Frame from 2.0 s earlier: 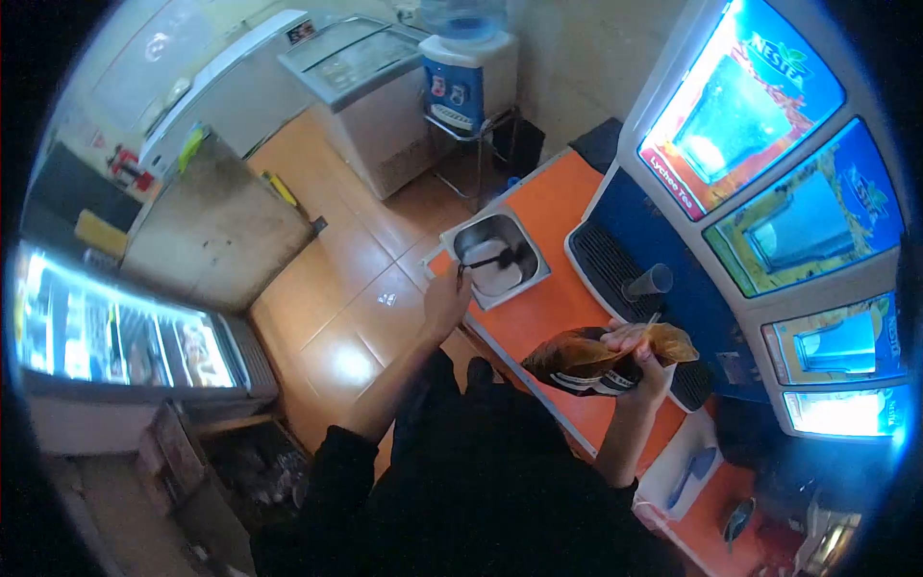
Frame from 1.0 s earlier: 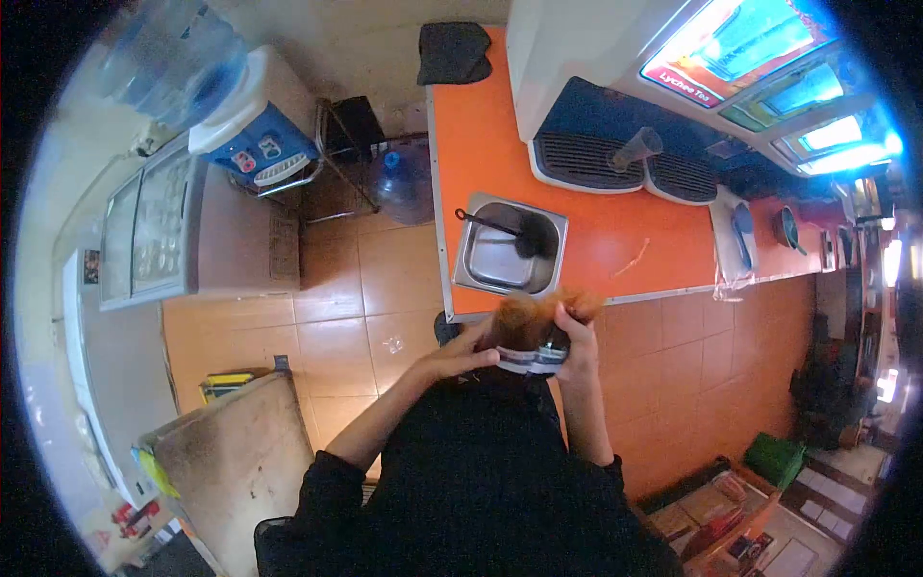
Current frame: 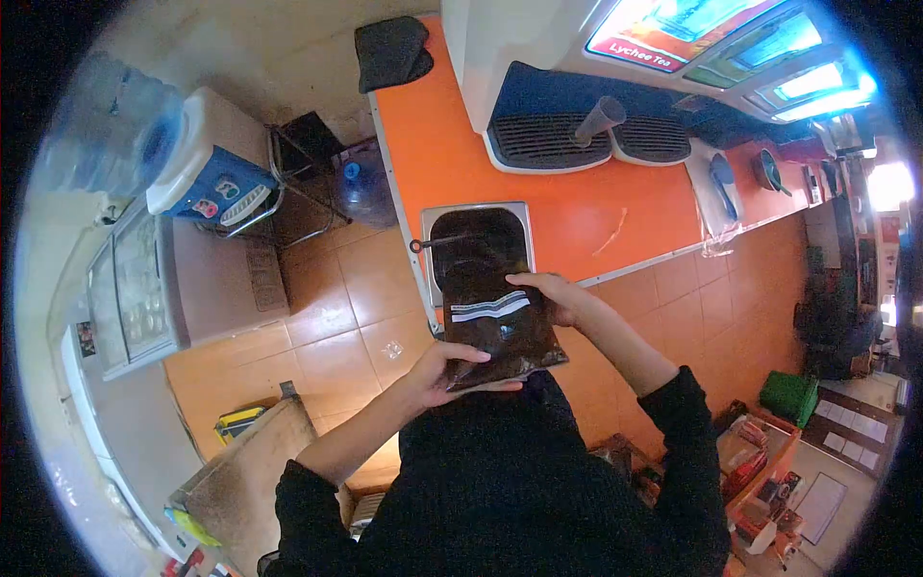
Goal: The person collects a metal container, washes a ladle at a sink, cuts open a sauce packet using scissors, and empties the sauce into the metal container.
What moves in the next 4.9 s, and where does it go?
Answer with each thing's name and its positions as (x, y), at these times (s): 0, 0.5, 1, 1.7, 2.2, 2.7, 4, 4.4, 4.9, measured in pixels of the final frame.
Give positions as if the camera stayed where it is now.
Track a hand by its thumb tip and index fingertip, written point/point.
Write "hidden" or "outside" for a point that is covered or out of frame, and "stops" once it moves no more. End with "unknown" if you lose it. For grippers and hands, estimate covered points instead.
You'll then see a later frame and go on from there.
brown sauce packet: (495, 325) (503, 322) (500, 331) (502, 339) (504, 344) (501, 347) (486, 340) stops
left hand: (486, 356)/(509, 336) (509, 371)/(526, 348) (494, 378)/(514, 362) (512, 368)/(527, 350) (515, 399)/(511, 355) (513, 405)/(501, 344) (489, 340)/(509, 337) (502, 370)/(515, 372) (495, 397)/(510, 395)
right hand: (508, 278)/(503, 285) (586, 314)/(552, 321) (550, 364)/(548, 323) (548, 413)/(517, 388) (515, 314)/(522, 322) (484, 303)/(508, 294) (513, 385)/(506, 378) (475, 298)/(493, 316) (489, 326)/(482, 349)

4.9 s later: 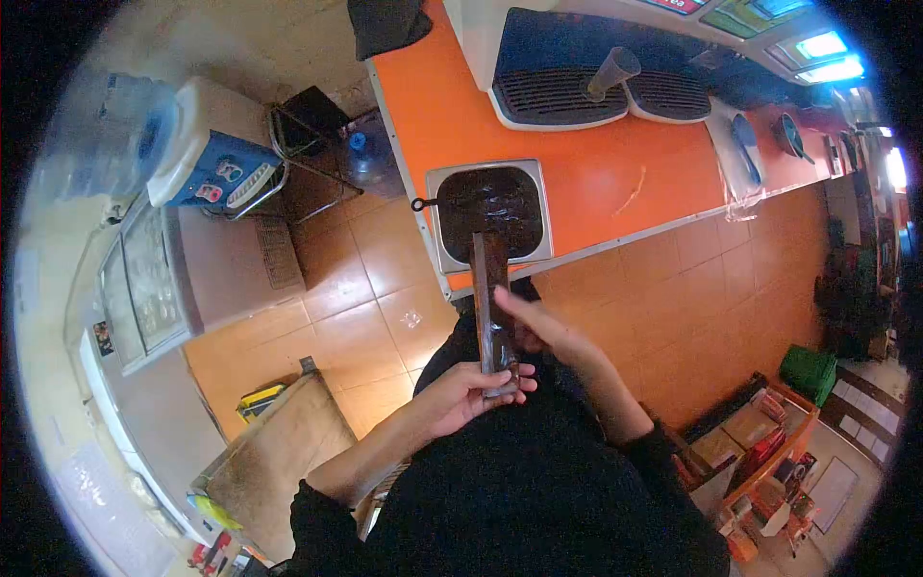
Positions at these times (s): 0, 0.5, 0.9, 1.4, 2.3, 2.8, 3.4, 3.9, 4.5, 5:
brown sauce packet: (495, 316) (492, 307) (496, 302) (505, 303) (513, 290) (508, 294) (511, 282) (505, 273) (516, 284) (515, 296)
left hand: (509, 371)/(525, 368) (504, 385)/(507, 382) (516, 378)/(514, 385) (523, 370)/(521, 381) (537, 360)/(534, 379) (516, 322)/(538, 321) (520, 323)/(525, 333) (512, 302)/(522, 331) (522, 341)/(532, 363) (523, 365)/(536, 381)
right hand: (501, 294)/(495, 318) (481, 360)/(486, 362) (487, 320)/(482, 321) (492, 271)/(487, 280) (495, 231)/(489, 241) (501, 221)/(481, 234) (504, 223)/(492, 236) (514, 238)/(489, 248) (511, 234)/(509, 245) (516, 229)/(519, 251)

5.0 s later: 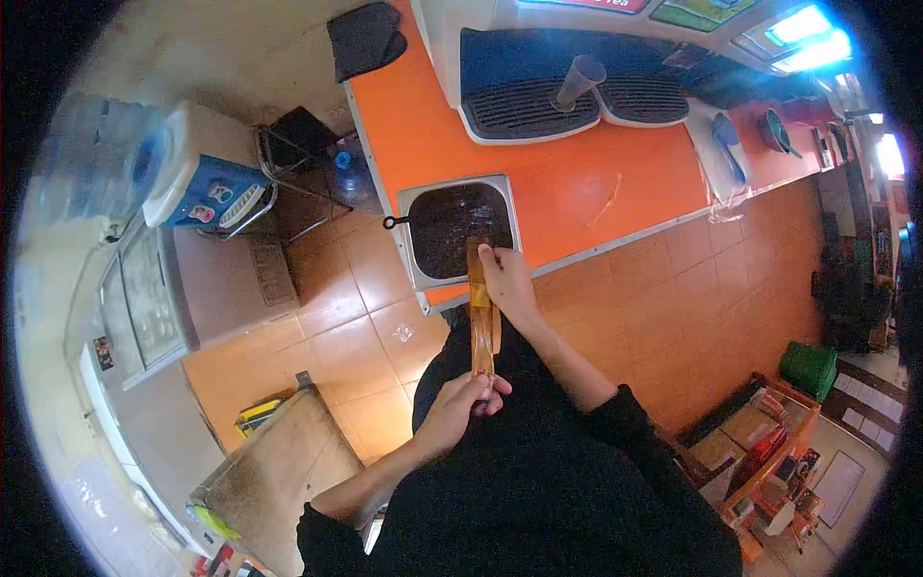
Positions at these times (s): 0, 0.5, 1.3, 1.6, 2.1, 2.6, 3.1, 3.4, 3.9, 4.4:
brown sauce packet: (482, 310) (477, 306) (479, 306) (478, 306) (483, 306) (485, 304) (497, 312) (503, 313) (498, 302) (504, 309)
left hand: (487, 377)/(502, 392) (486, 378)/(497, 383) (491, 383)/(496, 399) (497, 383)/(499, 399) (512, 384)/(507, 397) (511, 381)/(511, 393) (505, 389)/(507, 388) (510, 386)/(511, 381) (514, 385)/(513, 384) (508, 380)/(509, 376)
right hand: (484, 245)/(490, 265) (473, 381)/(474, 382) (471, 334)/(471, 328) (467, 309)/(466, 308) (469, 274)/(484, 276) (471, 275)/(458, 277) (474, 254)/(468, 264) (474, 238)/(473, 257) (469, 241)/(465, 254) (475, 224)/(474, 244)

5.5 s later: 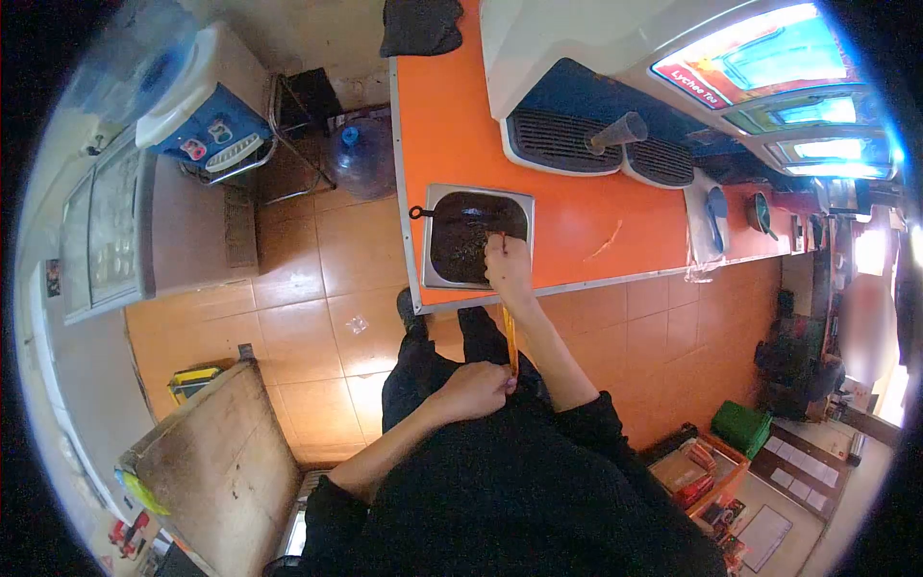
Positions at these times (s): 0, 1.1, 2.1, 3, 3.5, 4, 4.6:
brown sauce packet: (509, 319) (509, 312) (510, 269) (633, 270) (641, 247) hidden hidden
left hand: (503, 388)/(503, 388) (500, 391)/(497, 391) (514, 390)/(495, 386) (461, 386)/(459, 385) (427, 409)/(427, 407) (371, 354)/(362, 342) (409, 335)/(405, 327)
right hand: (493, 236)/(490, 254) (497, 244)/(491, 259) (520, 278)/(529, 284) (620, 250)/(624, 258) (625, 245)/(630, 248) (554, 368)/(560, 367) (534, 388)/(537, 388)

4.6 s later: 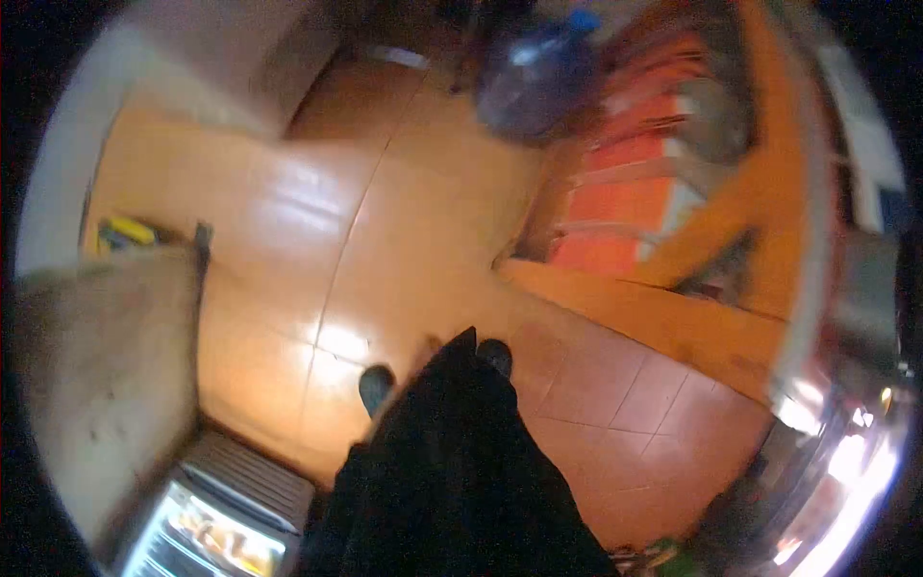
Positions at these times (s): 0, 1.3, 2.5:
crumpled clear plastic strip: hidden (803, 448) outside
left hand: (455, 347)/(453, 333) (801, 439)/(812, 432) (755, 513)/(755, 511)
right hand: (621, 512)/(620, 512) (739, 566)/(736, 567) outside

